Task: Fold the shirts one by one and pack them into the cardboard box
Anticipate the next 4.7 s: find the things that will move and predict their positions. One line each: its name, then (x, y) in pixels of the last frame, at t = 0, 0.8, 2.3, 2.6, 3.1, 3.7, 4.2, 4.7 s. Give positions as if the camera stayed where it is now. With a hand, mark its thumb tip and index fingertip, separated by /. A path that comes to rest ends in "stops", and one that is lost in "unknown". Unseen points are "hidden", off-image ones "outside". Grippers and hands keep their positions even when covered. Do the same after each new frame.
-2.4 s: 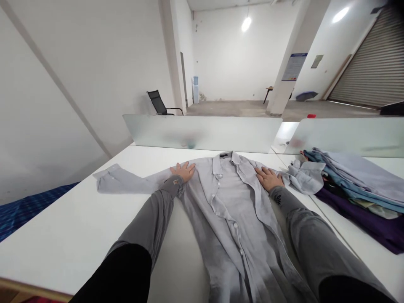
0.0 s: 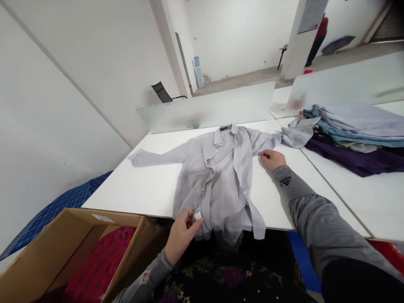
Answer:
left hand: (200, 218)/(196, 220) (200, 150)/(200, 150) (212, 131)/(210, 133) (218, 131)/(217, 133) unknown
right hand: (263, 157)/(260, 157) (254, 154)/(252, 155) (255, 157)/(250, 157) (254, 157)/(251, 156) (264, 156)/(258, 156) (279, 151)/(275, 145) (257, 158)/(249, 154) (266, 153)/(259, 147)

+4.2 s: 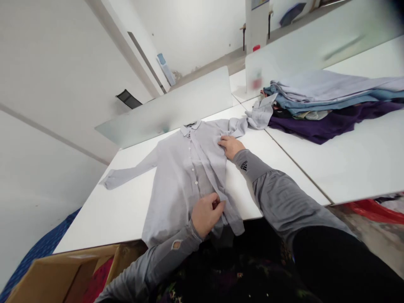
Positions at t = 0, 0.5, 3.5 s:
light gray button-up shirt: (193, 170) (191, 170) (164, 195)
left hand: (227, 201)/(220, 209) (197, 195)/(198, 195) (171, 238)/(189, 251)
right hand: (226, 148)/(218, 145) (231, 141)/(224, 136) (240, 244)/(243, 252)

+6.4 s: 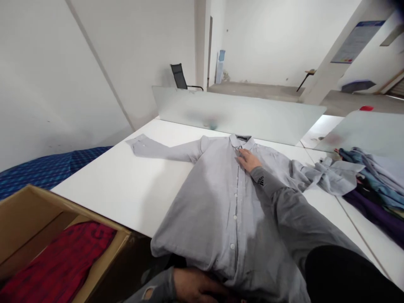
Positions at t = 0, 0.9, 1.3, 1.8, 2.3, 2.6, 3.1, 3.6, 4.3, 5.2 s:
light gray button-up shirt: (235, 195) (235, 193) (235, 192) (233, 190) (236, 192) (239, 199) (238, 204) (238, 208) (239, 209) (237, 193)
left hand: outside (185, 149)/(189, 145) (183, 147)/(188, 145) (199, 151)/(201, 146) (237, 226)/(238, 204) (220, 269)/(227, 253) (198, 281)/(197, 268) (217, 299)/(217, 269) (164, 265)/(166, 252) (261, 203)/(261, 189)
right hand: (239, 157)/(238, 150) (281, 165)/(282, 159) (281, 164)/(282, 158) (282, 162)/(283, 157) (239, 174)/(242, 164) (239, 235)/(233, 215) (243, 300)/(237, 281) (253, 300)/(240, 280) outside/(222, 280) (366, 190)/(359, 193)

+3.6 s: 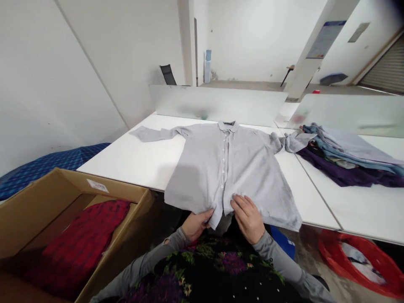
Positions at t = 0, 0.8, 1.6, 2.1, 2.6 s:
left hand: (214, 211)/(214, 203) (178, 201)/(178, 198) (243, 163)/(244, 155) stops
right hand: (237, 213)/(228, 202) (226, 216)/(217, 204) (313, 147)/(310, 150) (348, 123)/(347, 125) (256, 126)/(255, 129)

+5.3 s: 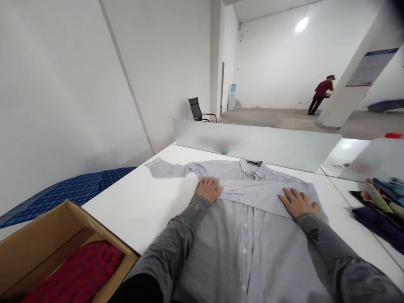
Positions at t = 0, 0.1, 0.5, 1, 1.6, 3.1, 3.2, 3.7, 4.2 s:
left hand: (223, 189)/(220, 182) (215, 181)/(212, 178) (167, 172)/(162, 172) (191, 141)/(192, 140) (222, 183)/(226, 179) (205, 166)/(206, 164) (209, 166)/(212, 163) (209, 165)/(210, 163) (214, 171)/(212, 172)

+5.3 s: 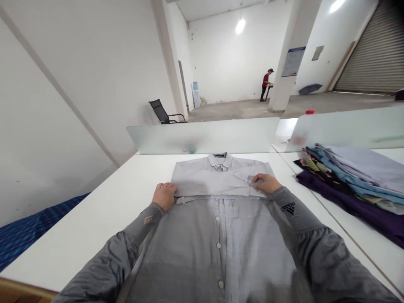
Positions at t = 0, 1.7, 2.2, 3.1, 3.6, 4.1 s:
light gray button-up shirt: (220, 210) (220, 225) (217, 233) (218, 247) (219, 279) (219, 195)
left hand: (171, 192)/(176, 194) (216, 247)/(215, 244) outside outside outside/(109, 292) (165, 187)/(162, 189)
right hand: (257, 185)/(254, 183) (224, 230)/(225, 229) (225, 288)/(217, 282) outside outside (278, 178)/(279, 180)

